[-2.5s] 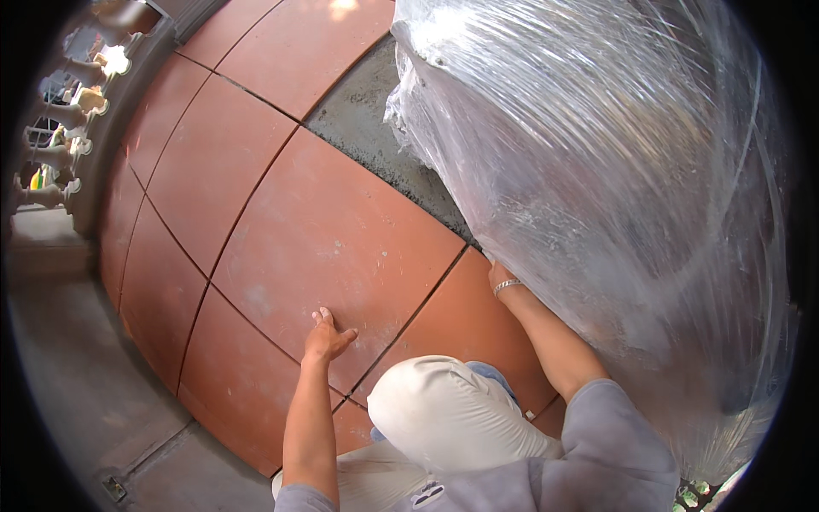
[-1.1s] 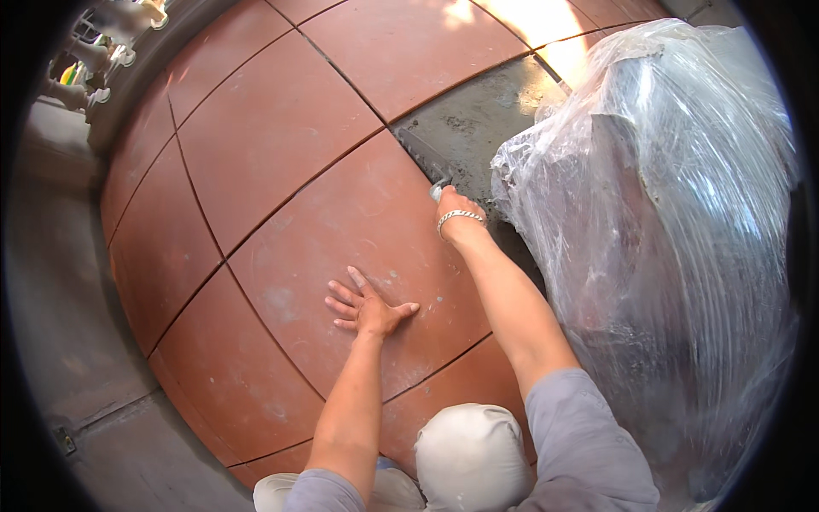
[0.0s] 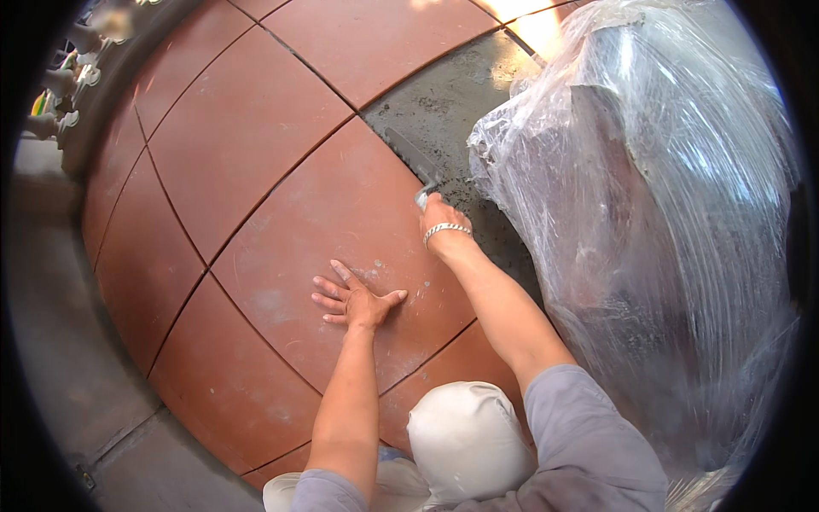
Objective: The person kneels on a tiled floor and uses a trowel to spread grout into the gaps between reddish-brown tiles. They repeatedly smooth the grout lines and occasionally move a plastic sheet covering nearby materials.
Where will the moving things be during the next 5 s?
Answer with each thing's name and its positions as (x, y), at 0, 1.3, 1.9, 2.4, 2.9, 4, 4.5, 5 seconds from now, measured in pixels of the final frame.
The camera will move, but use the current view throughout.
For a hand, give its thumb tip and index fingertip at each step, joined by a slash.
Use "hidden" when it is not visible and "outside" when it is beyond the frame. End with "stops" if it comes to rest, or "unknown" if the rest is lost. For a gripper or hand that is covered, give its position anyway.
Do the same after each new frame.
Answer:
notched metal trowel with wooden handle: (424, 182) (525, 304) (539, 322) (515, 333) (473, 343) (449, 90) (407, 116) (487, 94)
right hand: (434, 211)/(445, 207) (524, 318)/(535, 309) (529, 347)/(542, 339) (525, 370)/(529, 360) (483, 393)/(494, 373) (433, 89)/(462, 138) (368, 108)/(379, 132) (460, 88)/(463, 107)

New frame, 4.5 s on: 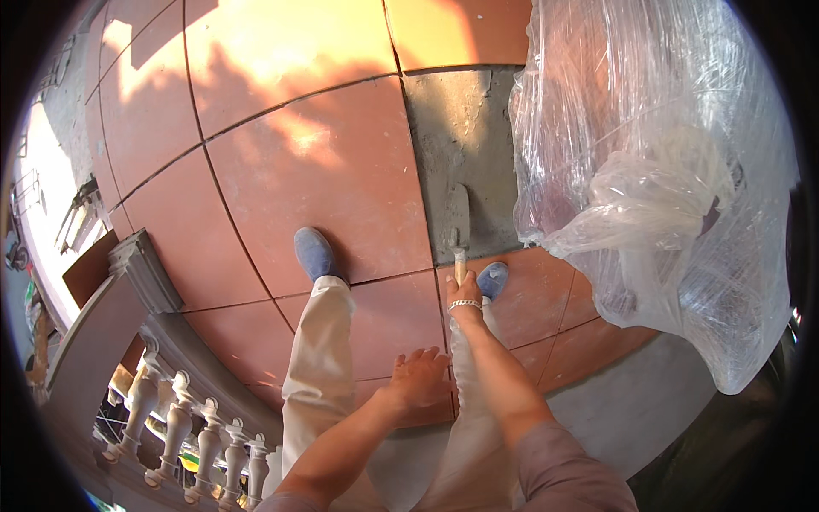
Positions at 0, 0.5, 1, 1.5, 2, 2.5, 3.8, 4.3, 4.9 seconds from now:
notched metal trowel with wooden handle: (459, 243) (472, 158) (466, 175) (463, 190) (458, 214) (471, 159) (489, 135) (500, 138) (489, 132)
left hand: (449, 385)/(443, 363) (451, 398)/(452, 363) (436, 395)/(440, 372) (425, 392)/(435, 381) (429, 390)/(436, 379) (430, 385)/(437, 374) (303, 390)/(404, 403) (307, 361)/(410, 362) (366, 348)/(442, 335)
right hand: (449, 277)/(466, 274) (459, 187)/(474, 193) (452, 213)/(466, 217) (449, 220)/(465, 224) (442, 244)/(458, 250) (469, 179)/(485, 186) (483, 153)/(498, 162) stops

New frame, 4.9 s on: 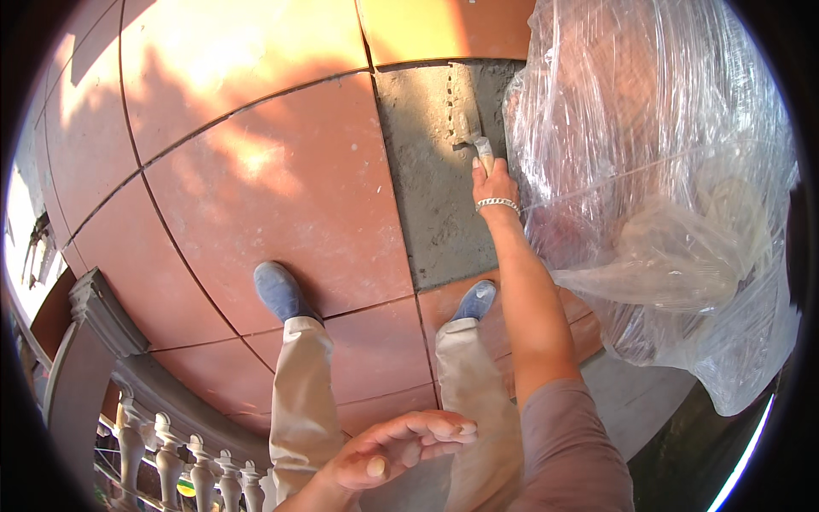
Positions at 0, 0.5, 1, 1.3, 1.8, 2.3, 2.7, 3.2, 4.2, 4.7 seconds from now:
notched metal trowel with wooden handle: (476, 138) (477, 144) (443, 174) (437, 156) (427, 127) (441, 275) (451, 318) (465, 215) (508, 93) (478, 98)
left hand: (370, 463)/(454, 427) (379, 461)/(453, 415) (383, 447)/(451, 406) (401, 446)/(459, 409) (424, 440)/(474, 399) (454, 440)/(492, 404) (474, 431)/(499, 400) (420, 360)/(409, 341) (499, 108)/(483, 171) (453, 119)/(450, 174)
right hand: (474, 166)/(492, 174) (471, 166)/(488, 176) (449, 194)/(453, 211) (453, 170)/(452, 194) (442, 139)/(451, 172) (457, 279)/(466, 302) (464, 321)/(471, 334) (468, 229)/(450, 248) (503, 110)/(485, 123) (437, 125)/(439, 128)

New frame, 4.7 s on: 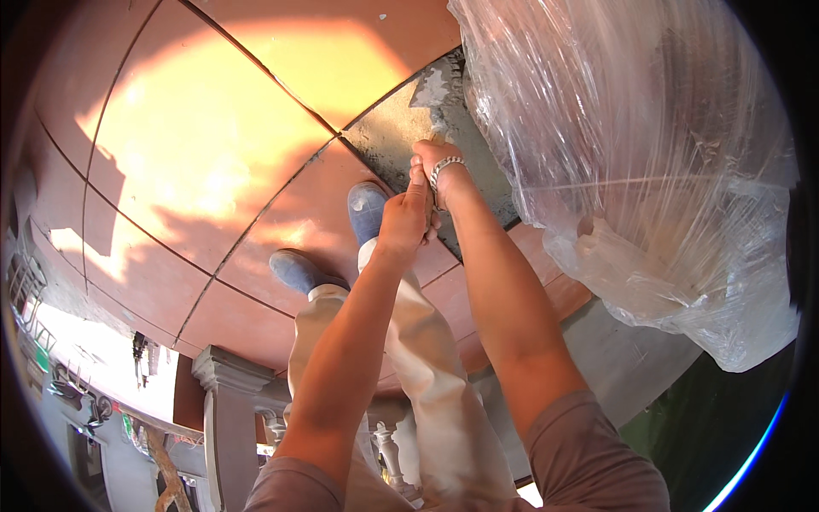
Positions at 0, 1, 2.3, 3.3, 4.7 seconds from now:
notched metal trowel with wooden handle: (435, 118) (433, 117) (386, 240) (538, 450) (637, 365)
left hand: (418, 168)/(435, 210) (418, 167)/(431, 211) (381, 330)/(392, 344) (226, 505)/(217, 478) (716, 288)/(710, 278)
right hand: (414, 150)/(416, 154) (410, 144)/(408, 155) (370, 273)/(373, 287) (527, 465)/(523, 462) (630, 376)/(627, 379)

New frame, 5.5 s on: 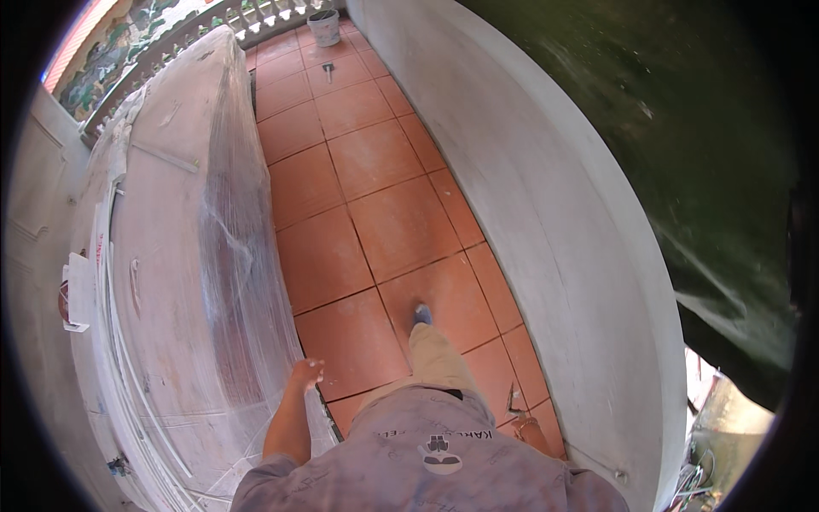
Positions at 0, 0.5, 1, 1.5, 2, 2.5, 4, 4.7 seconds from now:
notched metal trowel with wooden handle: (514, 410) (469, 162) (444, 135) (392, 60) (345, 36) (328, 32) (264, 5) (217, 23)
left hand: (324, 364)/(324, 365) (328, 273)/(329, 281) (289, 132)/(289, 140) (286, 94)/(287, 101) (257, 78)/(258, 83) (248, 42)/(248, 48) (229, 26)/(230, 31) (214, 30)/(216, 33)
right hand: (513, 421)/(515, 425) (474, 176)/(482, 180) (447, 143)/(452, 146) (395, 64)/(401, 64) (347, 35)/(354, 35) (327, 32)/(332, 33) (266, 3)/(270, 2) (219, 19)/(221, 20)

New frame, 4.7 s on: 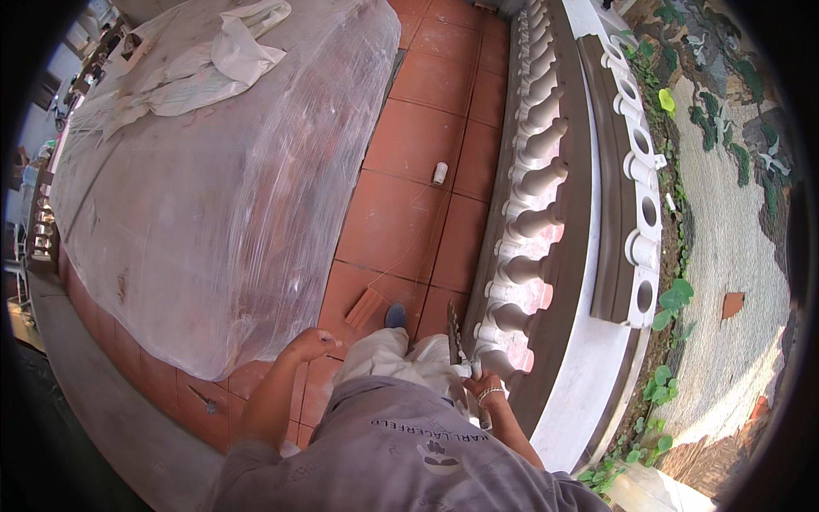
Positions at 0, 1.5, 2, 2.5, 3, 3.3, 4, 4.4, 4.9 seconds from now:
notched metal trowel with wooden handle: (465, 362) (397, 291) (390, 289) (377, 283) (375, 283) (387, 285) (365, 279) (362, 276) (393, 288)
left hand: (336, 348)/(330, 347) (409, 342)/(407, 339) (409, 336)/(408, 335) (409, 335)/(408, 333) (408, 332)/(408, 330) (409, 332)/(408, 330) (406, 330)/(404, 327) (404, 329)/(403, 326) (388, 317)/(382, 314)
right hand: (462, 380)/(474, 379) (403, 298)/(409, 295) (398, 295)/(402, 291) (387, 288)/(391, 284) (387, 290)/(392, 287) (394, 293)/(400, 290) (374, 286)/(381, 287) (368, 285)/(377, 286) (381, 308)/(387, 308)

